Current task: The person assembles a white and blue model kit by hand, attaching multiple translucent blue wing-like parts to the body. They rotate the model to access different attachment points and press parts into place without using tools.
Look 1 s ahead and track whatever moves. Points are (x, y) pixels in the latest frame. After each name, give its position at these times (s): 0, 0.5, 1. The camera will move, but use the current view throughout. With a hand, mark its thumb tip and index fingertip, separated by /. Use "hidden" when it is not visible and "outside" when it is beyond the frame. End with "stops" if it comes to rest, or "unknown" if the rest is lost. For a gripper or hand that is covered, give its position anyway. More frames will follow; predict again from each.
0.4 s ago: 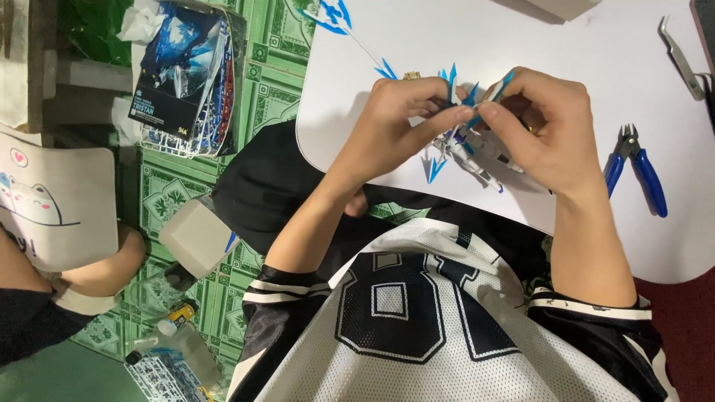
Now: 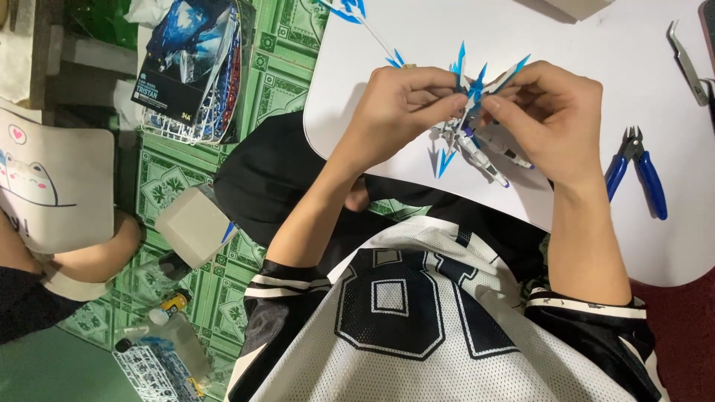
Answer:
left hand: (461, 106)/(462, 95) (457, 109)/(461, 93) (454, 119)/(458, 117)
right hand: (486, 107)/(497, 93) (482, 105)/(496, 95) (479, 113)/(478, 110)

